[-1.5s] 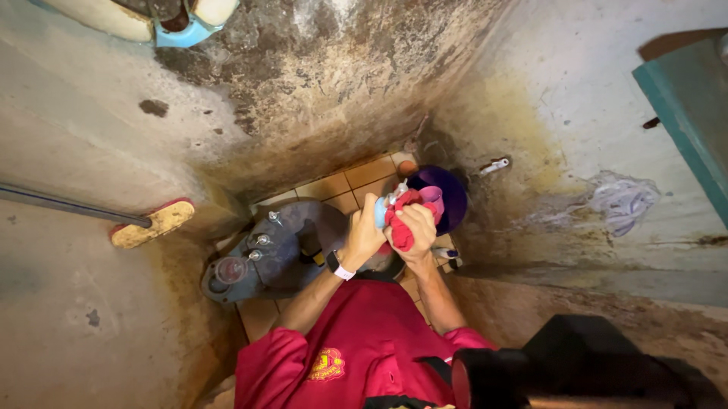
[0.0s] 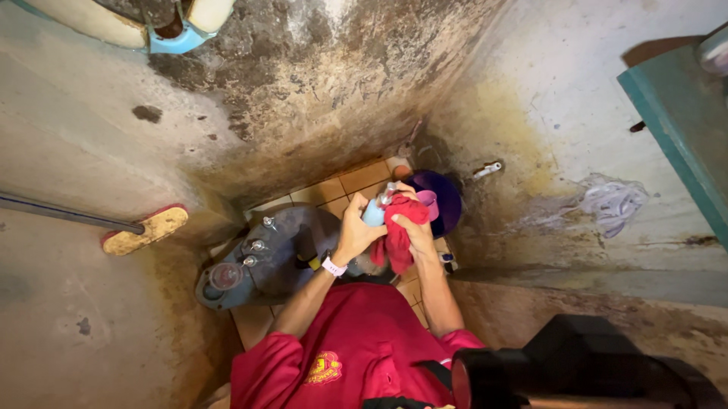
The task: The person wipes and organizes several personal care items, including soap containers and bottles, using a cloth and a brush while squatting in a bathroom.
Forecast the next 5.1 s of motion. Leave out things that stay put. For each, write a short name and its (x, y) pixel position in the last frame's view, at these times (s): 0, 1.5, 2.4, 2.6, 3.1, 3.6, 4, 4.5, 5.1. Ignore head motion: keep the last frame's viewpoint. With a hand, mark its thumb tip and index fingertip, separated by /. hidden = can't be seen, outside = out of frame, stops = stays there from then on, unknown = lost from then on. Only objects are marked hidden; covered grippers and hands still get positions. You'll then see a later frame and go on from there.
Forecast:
red cloth: (400, 231) (401, 227) (389, 220) (407, 207) (359, 211) (377, 213) (379, 212) (390, 214) (377, 209)
light blue pump bottle: (375, 210) (377, 226) (382, 198) (393, 192) (418, 195) (448, 226) (450, 225) (374, 188) (360, 197)
left hand: (390, 226)/(373, 210) (385, 218)/(371, 183) (369, 201)/(370, 178) (393, 218)/(376, 186) (424, 206)/(416, 184) (436, 237)/(447, 206) (438, 239)/(451, 205) (386, 177)/(388, 168) (360, 183)/(371, 176)
right hand: (398, 218)/(401, 199) (392, 215)/(390, 195) (377, 216)/(380, 199) (396, 204)/(392, 193) (420, 198)/(409, 183) (447, 228)/(451, 196) (434, 212)/(430, 188) (386, 206)/(394, 185) (366, 206)/(373, 180)

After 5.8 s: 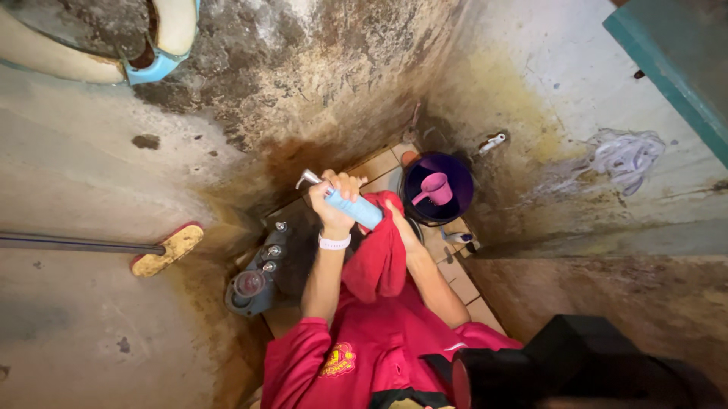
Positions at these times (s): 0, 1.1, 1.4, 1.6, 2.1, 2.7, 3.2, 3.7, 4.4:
red cloth: (378, 250) (370, 207) (376, 219) (384, 213) (392, 224) (401, 241) (407, 234) (707, 63) outside
light blue pump bottle: (353, 207) (349, 186) (351, 188) (360, 197) (379, 194) (389, 206) (384, 195) (488, 165) outside
left hand: (324, 181)/(336, 187) (348, 181)/(350, 155) (348, 186)/(349, 158) (357, 188)/(358, 170) (386, 190)/(385, 181) (378, 192)/(382, 188) (353, 170)/(366, 167) (465, 130)/(472, 122) outside
right hand: (384, 206)/(366, 207) (360, 221)/(363, 178) (360, 192)/(356, 168) (375, 192)/(363, 182) (395, 199)/(390, 191) (410, 196)/(400, 194) (429, 200)/(428, 194) (727, 3)/outside outside

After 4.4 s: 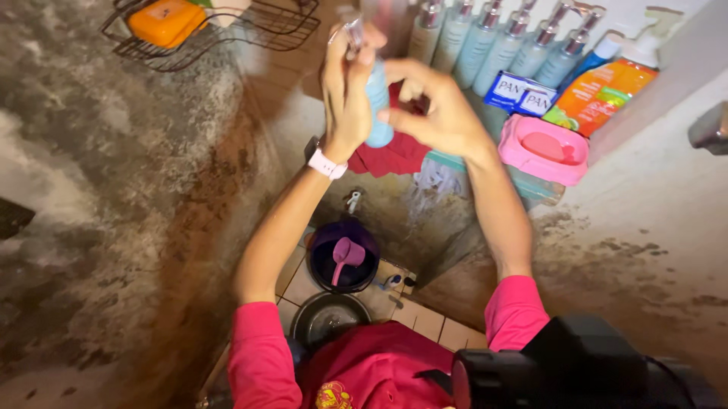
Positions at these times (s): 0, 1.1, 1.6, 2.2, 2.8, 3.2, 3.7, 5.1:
red cloth: (392, 148) (400, 109) (405, 123) (405, 123) (405, 123) (405, 123) (405, 123) (388, 252)
light blue pump bottle: (375, 100) (456, 51) (447, 64) stops
pale blue-white pump bottle: hidden hidden hidden hidden outside outside (296, 299) (364, 229)
left hand: (363, 53)/(371, 44) (428, 122)/(424, 96) (421, 125)/(415, 95) (271, 370)/(269, 369) outside outside (315, 301)/(310, 287) (364, 249)/(357, 219)
right hand: (383, 121)/(378, 79) (449, 53)/(476, 34) (444, 72)/(474, 40) (292, 357)/(293, 358) outside (240, 406)/(236, 405) (328, 208)/(329, 188) (368, 262)/(381, 248)

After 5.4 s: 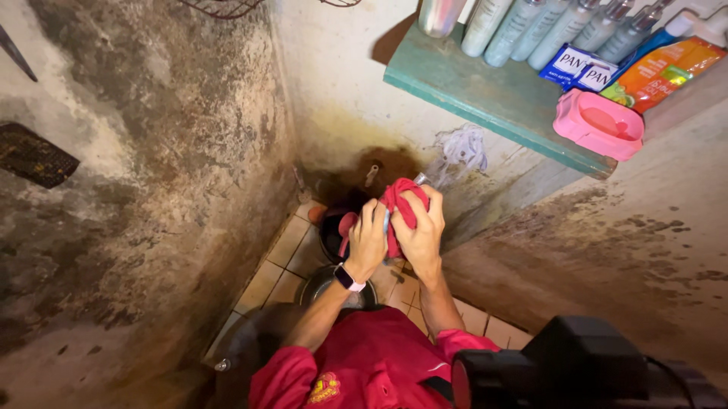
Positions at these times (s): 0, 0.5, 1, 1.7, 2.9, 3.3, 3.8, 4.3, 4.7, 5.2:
red cloth: (403, 207) (406, 225) (415, 224) (425, 215) (347, 245) (356, 250) (365, 274) (354, 239) (336, 249) (344, 269)
pale blue-white pump bottle: (389, 214) (390, 219) (403, 204) (409, 209) (369, 237) (379, 213) (348, 246) (332, 229) (316, 228) (317, 247)
left hand: (385, 219)/(384, 195) (396, 238)/(394, 210) (389, 227)/(392, 196) (396, 268)/(397, 253) (411, 218)/(429, 193) (388, 202)/(371, 173) (345, 222)/(341, 191) (327, 214)/(332, 204) (304, 217)/(307, 201) (302, 231)/(308, 221)
right hand: (400, 211)/(408, 196) (414, 218)/(412, 188) (425, 213)/(420, 205) (427, 211)/(434, 179) (379, 243)/(364, 218) (387, 245)/(373, 223) (363, 233)/(345, 240) (346, 235)/(348, 218) (329, 252)/(331, 234) (331, 265)/(332, 251)

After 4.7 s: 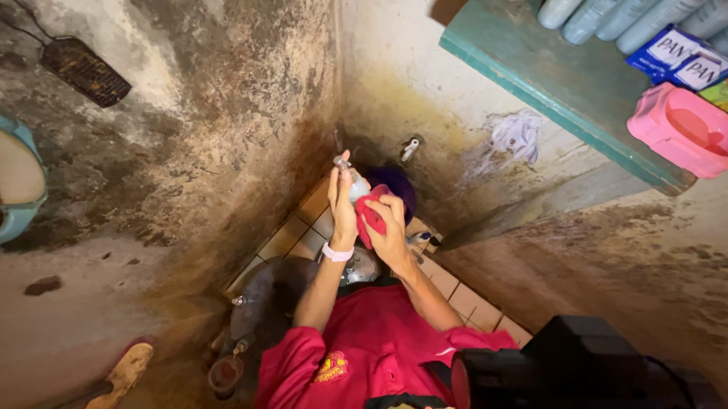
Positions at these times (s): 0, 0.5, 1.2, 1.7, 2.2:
red cloth: (371, 216) (373, 237) (357, 250) (363, 252) (367, 248)
pale blue-white pump bottle: (358, 190) (356, 209) (348, 235) (344, 254) (350, 255)
left hand: (348, 177)/(353, 161) (343, 190)/(351, 182) (328, 221)/(343, 205) (326, 240)/(338, 213) (334, 219)/(327, 195)
right hand: (367, 216)/(372, 198) (367, 229)/(371, 215) (356, 250)/(355, 236) (360, 250)/(359, 236) (355, 239)/(361, 223)

